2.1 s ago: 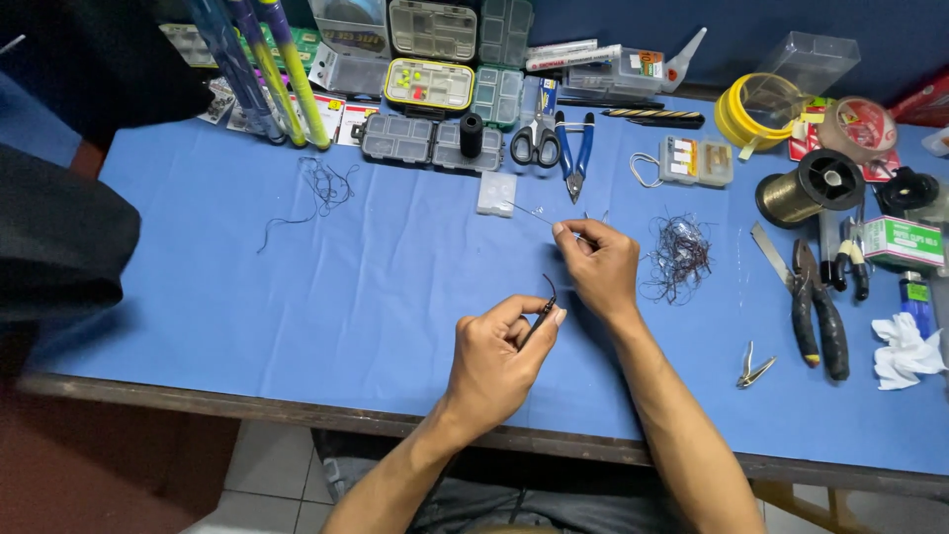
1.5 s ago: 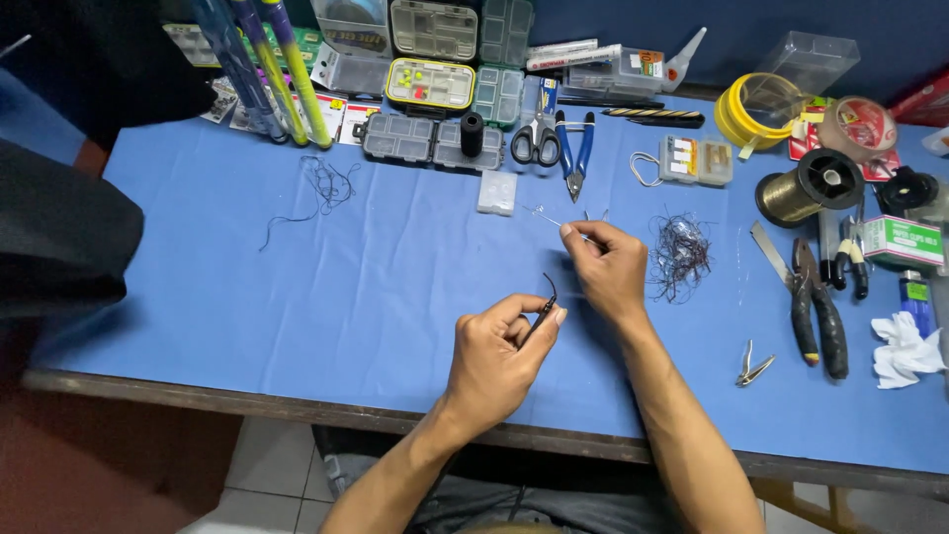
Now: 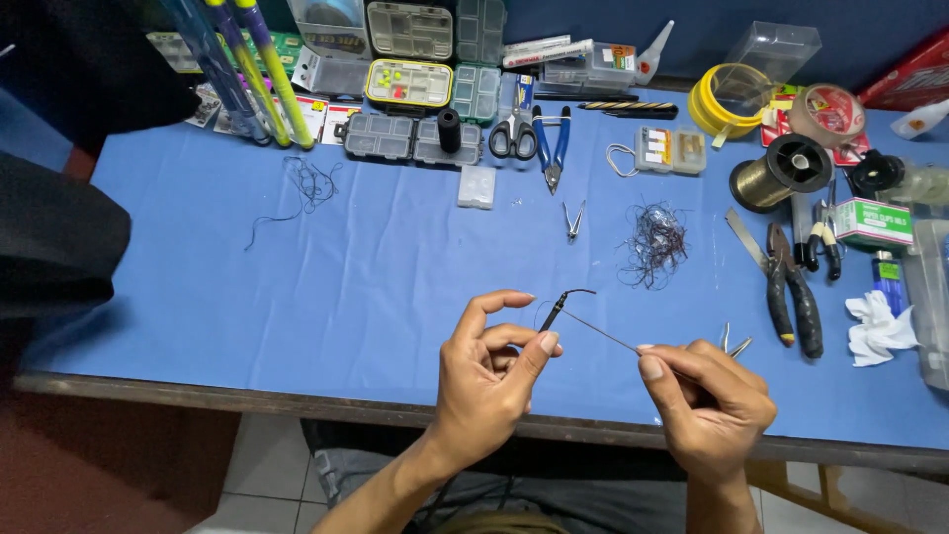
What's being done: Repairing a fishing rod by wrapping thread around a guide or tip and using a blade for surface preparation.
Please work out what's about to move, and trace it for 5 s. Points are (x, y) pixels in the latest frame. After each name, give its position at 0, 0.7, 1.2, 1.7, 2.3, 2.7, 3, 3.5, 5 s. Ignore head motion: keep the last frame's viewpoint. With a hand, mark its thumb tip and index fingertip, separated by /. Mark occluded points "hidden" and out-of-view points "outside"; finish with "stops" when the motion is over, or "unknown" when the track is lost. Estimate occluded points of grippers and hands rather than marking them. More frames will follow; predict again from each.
long thin metal needle: (605, 332) (604, 333) (545, 225) (512, 207) (550, 222) (605, 334) (598, 334) (596, 335) (548, 210)
left hand: (551, 337)/(531, 307) (550, 337)/(531, 305) (544, 336)/(539, 336) (535, 329)/(532, 331) (532, 333)/(526, 332) (540, 338)/(534, 335) (540, 338)/(535, 337) (543, 339)/(537, 335) (528, 337)/(520, 335)
right hand: (647, 358)/(648, 351) (649, 358)/(648, 351) (561, 234)/(559, 238) (535, 217)/(534, 224) (585, 246)/(582, 250) (652, 360)/(650, 353) (642, 360)/(644, 350) (637, 359)/(640, 349) (544, 209)/(551, 222)

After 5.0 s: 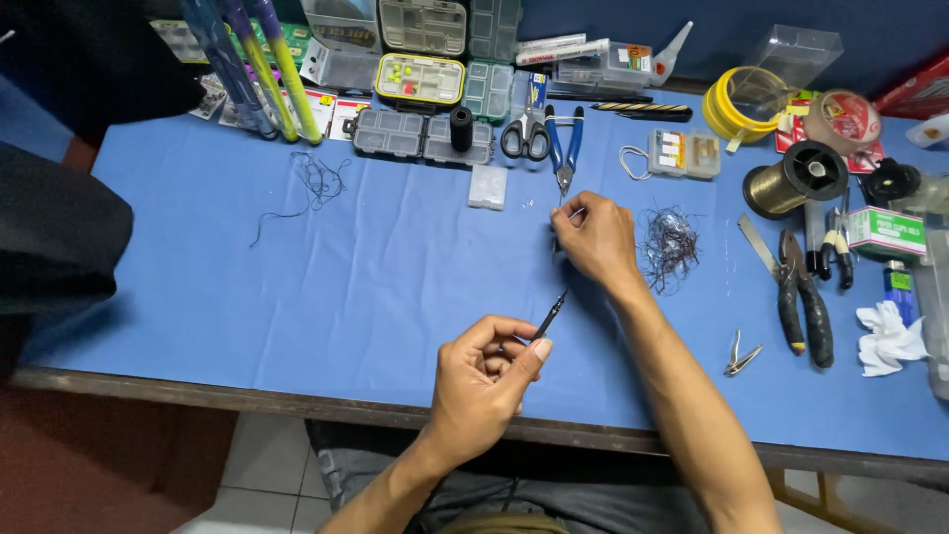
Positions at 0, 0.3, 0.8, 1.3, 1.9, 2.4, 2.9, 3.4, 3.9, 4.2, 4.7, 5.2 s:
thin black fishing rod tip section: (547, 320) (545, 323) (544, 322) (542, 323) (554, 334) (551, 339) (561, 355) (565, 358) (543, 336) (535, 365) (546, 362) (546, 362)
long thin metal needle: (560, 212) (553, 208) (539, 208) (542, 217) stops
brassy metal nail clipper: (738, 357) (738, 357) (738, 357) (738, 357) (738, 357) (738, 357) (745, 356) (693, 349) (645, 350) (623, 363) (645, 401) (580, 453)
left hand: (544, 344)/(535, 341) (545, 349)/(537, 344) (543, 348)/(536, 345) (539, 344)/(536, 348) (549, 352)/(546, 355) (549, 352)/(547, 350) (558, 366)/(553, 359) (580, 358)/(564, 348) (549, 347)/(537, 313) (542, 361)/(534, 324) (619, 383)/(632, 372) (584, 462)/(591, 442)
right hand: (556, 211)/(562, 224) (550, 215)/(555, 227) (538, 196)/(547, 207) (592, 188)/(600, 200) (586, 223)/(598, 219) (604, 224)/(619, 215) (725, 346)/(748, 356) (681, 354)/(681, 360) (634, 355)/(634, 355) (630, 361)/(614, 354) (640, 385)/(627, 317) (767, 258)/(780, 243)

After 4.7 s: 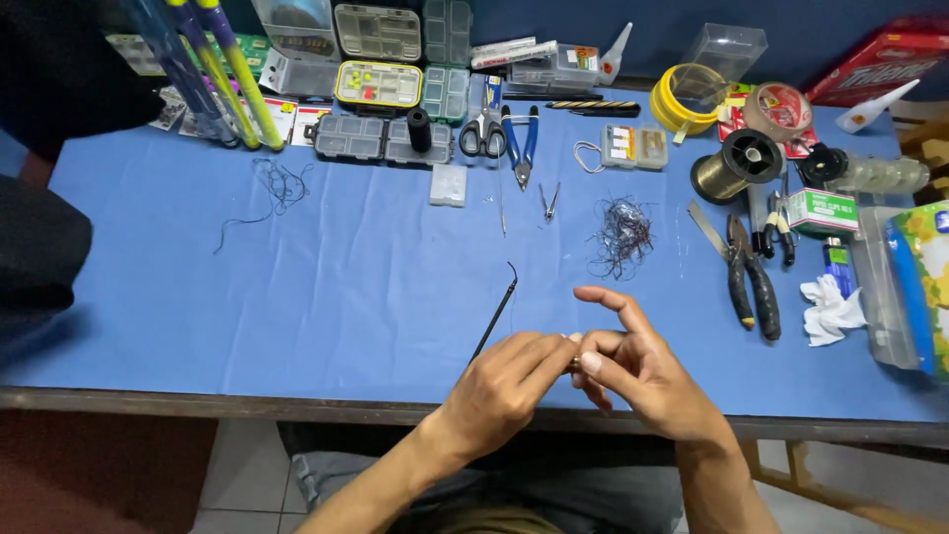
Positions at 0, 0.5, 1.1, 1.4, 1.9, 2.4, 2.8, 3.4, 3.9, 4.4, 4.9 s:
brassy metal nail clipper: (575, 360) (530, 421) (522, 421) (526, 420) (522, 421) (523, 420) (523, 422) (507, 389) (498, 391) (514, 373) (566, 396)
flat utility knife blade: (707, 231) (704, 222) (695, 227) (703, 237) (705, 237) (694, 231) (701, 238) (736, 273) (668, 298) (631, 312) (605, 356)
left hand: (565, 355)/(576, 343) (540, 436)/(548, 417) (534, 435)/(541, 415) (537, 435)/(545, 416) (533, 435)/(539, 418) (535, 434)/(541, 417) (534, 436)/(542, 419) (502, 394)/(521, 411) (519, 396)/(501, 414) (537, 372)/(547, 378) (609, 402)/(568, 410)
right hand: (586, 356)/(574, 295) (713, 239)/(726, 225) (702, 239)/(722, 228) (729, 266)/(753, 238) (737, 259)/(755, 242) (698, 238)/(709, 232) (696, 234)/(712, 228) (734, 270)/(733, 249) (672, 304)/(672, 290) (652, 325)/(643, 314) (615, 367)/(623, 342)

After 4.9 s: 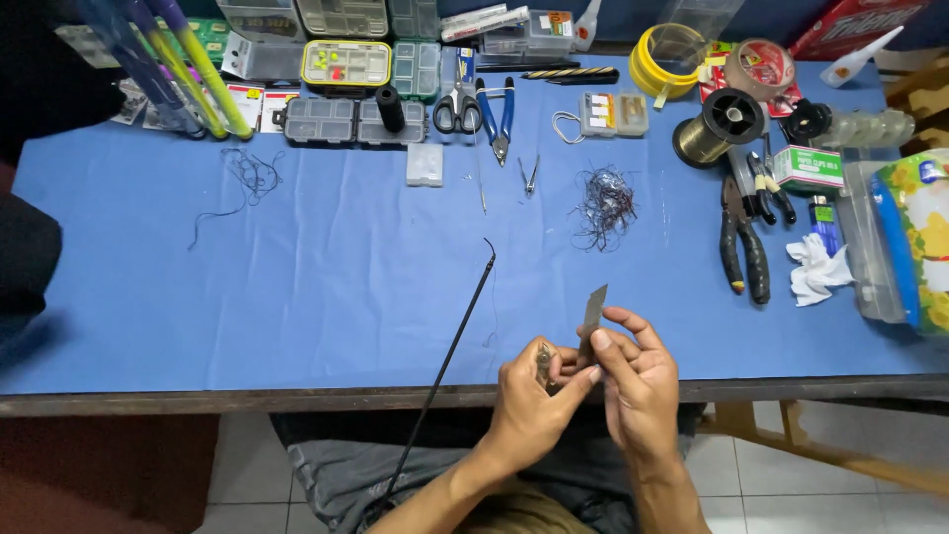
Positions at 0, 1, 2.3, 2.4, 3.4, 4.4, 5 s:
brassy metal nail clipper: (546, 366) (507, 352) (513, 362) (506, 363) (485, 354) (528, 352) (527, 355)
flat utility knife blade: (590, 326) (557, 310) (571, 338) (565, 340) (544, 320) (633, 292) (610, 344)
crumpled white tissue: (817, 270) (696, 283) (628, 281) (689, 267) (821, 260) stops
left hand: (595, 371)/(553, 381) (560, 356)/(514, 371) (562, 376)/(516, 379) (556, 380)/(508, 381) (540, 365)/(489, 372) (551, 363)/(559, 360) (544, 363)/(547, 352)
right hand: (600, 336)/(608, 311) (700, 298)/(714, 265) (645, 282)/(680, 260) (699, 270)/(742, 248) (866, 252)/(871, 254) (630, 307)/(617, 308) (623, 360)/(613, 359)

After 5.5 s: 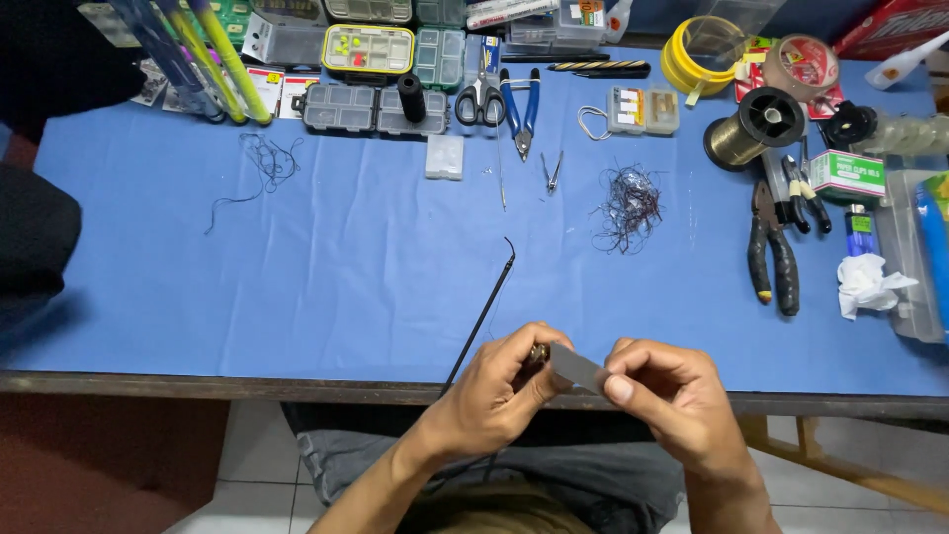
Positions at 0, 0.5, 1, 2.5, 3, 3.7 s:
left hand: (564, 369)/(570, 366) (591, 410)/(565, 379) (586, 397)/(565, 385) (582, 427)/(546, 386) (585, 409)/(547, 382) (585, 407)/(541, 384)

